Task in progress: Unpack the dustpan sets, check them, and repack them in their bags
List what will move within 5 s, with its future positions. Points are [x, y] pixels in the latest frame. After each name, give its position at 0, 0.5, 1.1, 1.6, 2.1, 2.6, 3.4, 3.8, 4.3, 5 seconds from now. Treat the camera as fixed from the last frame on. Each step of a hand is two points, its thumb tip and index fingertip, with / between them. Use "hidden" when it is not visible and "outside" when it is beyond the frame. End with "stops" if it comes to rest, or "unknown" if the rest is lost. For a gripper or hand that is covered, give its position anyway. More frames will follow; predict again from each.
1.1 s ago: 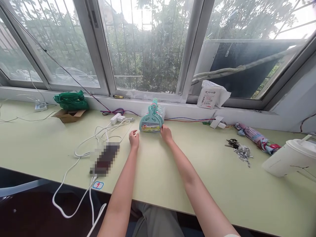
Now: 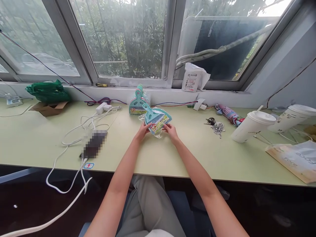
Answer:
teal dustpan: [157, 120] [158, 124] [161, 123] [156, 121] [160, 126] [162, 126] [150, 135] [152, 135] [171, 131] [169, 132]
small teal brush with blue bristles: [156, 118] [156, 123] [160, 122] [155, 121] [159, 125] [161, 125] [181, 135] [180, 135] [169, 131] [168, 131]
colorful paper label: [160, 124] [162, 126] [163, 126] [170, 124] [194, 125] stops
clear plastic bag: [156, 122] [156, 121] [112, 119] stops
left hand: [153, 123]/[152, 119] [142, 119]/[145, 121] [150, 121]/[153, 122] [149, 121]/[147, 119] [154, 123]/[155, 121] [157, 123]/[158, 119] [143, 124]/[142, 129] [143, 127]/[142, 129] [161, 133]/[162, 132] [157, 132]/[161, 134]
right hand: [163, 124]/[164, 125] [164, 126]/[166, 123] [165, 126]/[167, 125] [169, 125]/[169, 127] [165, 123]/[165, 124] [164, 122]/[165, 123] [183, 127]/[183, 129] [177, 130]/[179, 129] [165, 130]/[165, 129] [163, 132]/[164, 131]

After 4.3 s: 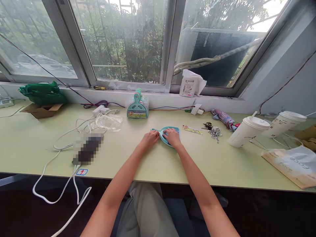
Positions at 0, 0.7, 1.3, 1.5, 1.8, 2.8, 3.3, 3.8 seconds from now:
teal dustpan: [169, 136] [168, 136] [160, 128] [153, 127] [151, 126] [156, 126] [159, 127] [165, 126]
small teal brush with blue bristles: [168, 135] [167, 136] [158, 127] [152, 126] [150, 124] [153, 125] [157, 126] [163, 125]
colorful paper label: [192, 130] [192, 130] [193, 130] [181, 130] [167, 132] [159, 129] [162, 129] [168, 127]
left hand: [159, 137]/[160, 137] [156, 137]/[159, 138] [155, 131]/[153, 123] [148, 125]/[149, 124] [145, 124]/[147, 124] [155, 129]/[151, 124] [146, 125]/[145, 123] unknown
right hand: [163, 134]/[163, 133] [162, 136]/[162, 135] [184, 127]/[187, 124] [177, 130]/[178, 130] [167, 133]/[166, 131] [160, 128]/[167, 121] [163, 130]/[165, 127] [168, 129]/[171, 127]

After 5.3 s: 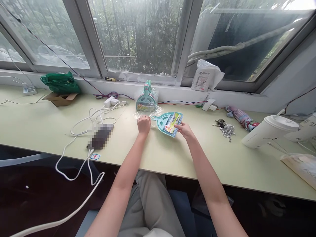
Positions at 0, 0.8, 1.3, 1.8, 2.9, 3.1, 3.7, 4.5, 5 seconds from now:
teal dustpan: [168, 122] [168, 116] [172, 113] [169, 115] [171, 116] [171, 115] [164, 118] [162, 121] [172, 113]
small teal brush with blue bristles: [166, 122] [166, 114] [172, 111] [168, 113] [169, 114] [169, 113] [162, 115] [160, 117] [171, 111]
colorful paper label: [174, 124] [171, 120] [174, 118] [171, 119] [173, 120] [173, 118] [171, 119] [168, 119] [175, 118]
clear plastic bag: [147, 115] [155, 107] [163, 106] [163, 108] [164, 109] [164, 109] [159, 114] [158, 118] [170, 110]
left hand: [150, 118]/[150, 119] [156, 114]/[155, 112] [169, 120]/[161, 112] [164, 118]/[162, 116] [165, 121]/[168, 117] [166, 122]/[169, 121] [166, 125]/[169, 118] [165, 123]/[166, 114] [164, 118]/[156, 109]
right hand: [174, 125]/[175, 122] [171, 122]/[172, 120] [174, 120]/[176, 119] [171, 121]/[173, 120] [171, 121]/[173, 120] [171, 122]/[173, 120] [167, 123]/[168, 121] [165, 124]/[166, 123] [174, 120]/[176, 118]

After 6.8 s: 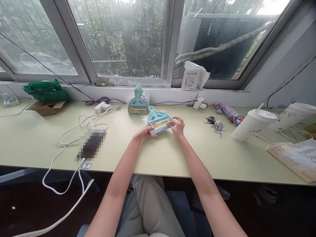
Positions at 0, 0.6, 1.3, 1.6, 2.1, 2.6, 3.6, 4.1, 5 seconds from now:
teal dustpan: [159, 121] [166, 116] [172, 109] [174, 101] [174, 98] [171, 98] stops
small teal brush with blue bristles: [158, 119] [166, 114] [172, 107] [174, 99] [174, 96] [171, 97] stops
colorful paper label: [161, 125] [166, 121] [171, 114] [173, 106] [174, 102] [171, 103] stops
clear plastic bag: [158, 121] [166, 116] [172, 109] [174, 101] [174, 98] [171, 98] stops
left hand: [156, 128]/[156, 125] [160, 127]/[160, 122] [163, 115]/[163, 115] [166, 107]/[165, 106] [167, 103]/[165, 102] [164, 104]/[163, 104] [164, 104]/[160, 103] [161, 104]/[158, 102] [172, 124]/[173, 119]
right hand: [169, 123]/[168, 123] [172, 124]/[177, 121] [179, 115]/[181, 113] [181, 107]/[182, 104] [182, 103]/[184, 98] [180, 104]/[180, 98] [178, 104]/[181, 97] [179, 107]/[179, 101] [166, 124]/[165, 123]

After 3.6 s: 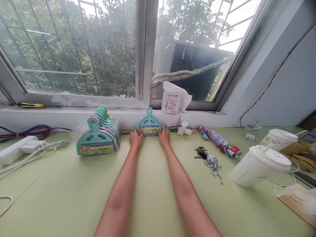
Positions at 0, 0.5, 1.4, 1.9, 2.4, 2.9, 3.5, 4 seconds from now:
left hand: [142, 133]/[138, 131] [138, 135]/[134, 132] [156, 189]/[157, 174] [156, 195]/[157, 180] [153, 196]/[158, 189] [157, 201]/[160, 199] [154, 197]/[156, 186] [152, 192]/[154, 180]
right hand: [161, 132]/[164, 124] [162, 138]/[162, 131] [145, 191]/[143, 182] [144, 194]/[145, 179] [147, 191]/[148, 187] [145, 195]/[145, 192] [139, 200]/[137, 194] [139, 195]/[138, 187]

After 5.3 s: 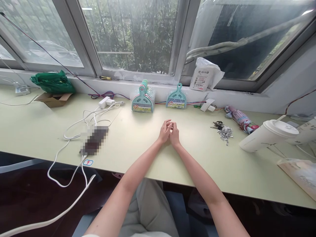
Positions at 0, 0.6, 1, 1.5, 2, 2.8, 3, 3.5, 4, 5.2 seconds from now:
left hand: [171, 124]/[172, 121] [171, 123]/[171, 120] [170, 123]/[171, 120] [171, 124]/[172, 121] [170, 123]/[171, 120] [171, 124]/[173, 123] [167, 123]/[168, 120] [167, 124]/[167, 119] [169, 122]/[166, 115] unknown

